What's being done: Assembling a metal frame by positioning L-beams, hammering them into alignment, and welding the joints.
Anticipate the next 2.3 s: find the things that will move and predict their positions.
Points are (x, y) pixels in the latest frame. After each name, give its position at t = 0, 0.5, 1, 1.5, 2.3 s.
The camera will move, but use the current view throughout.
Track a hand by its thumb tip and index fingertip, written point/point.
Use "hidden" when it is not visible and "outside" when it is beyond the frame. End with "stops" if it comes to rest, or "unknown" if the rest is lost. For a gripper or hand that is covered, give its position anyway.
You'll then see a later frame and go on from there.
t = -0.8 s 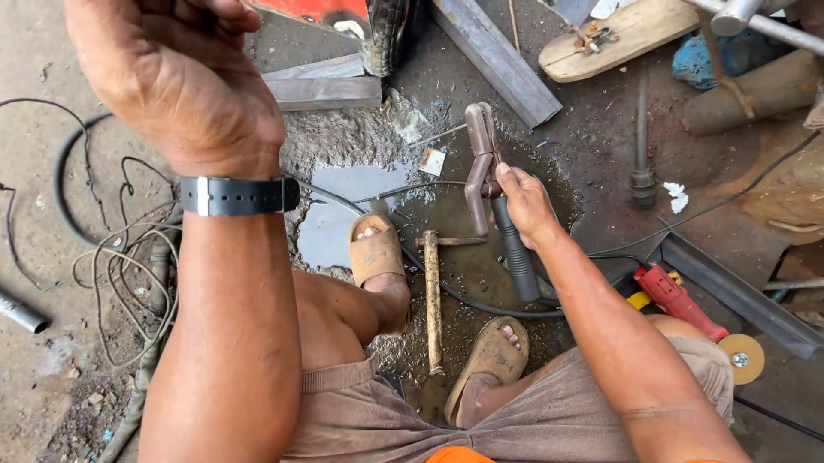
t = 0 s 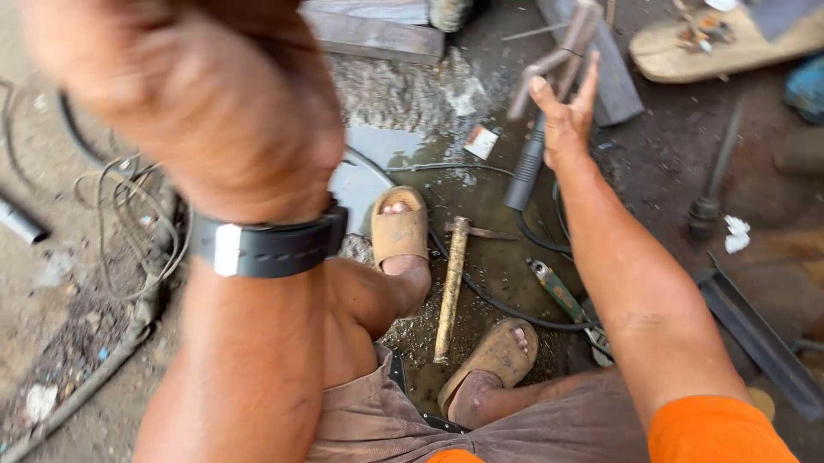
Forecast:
welding electrode holder with rod: (551, 103) (540, 105) (532, 167) (581, 254) (801, 219)
right hand: (537, 84)/(597, 52) (505, 103)/(568, 60) (490, 163)/(546, 127) (554, 264)/(576, 208) (775, 220)/(797, 191)

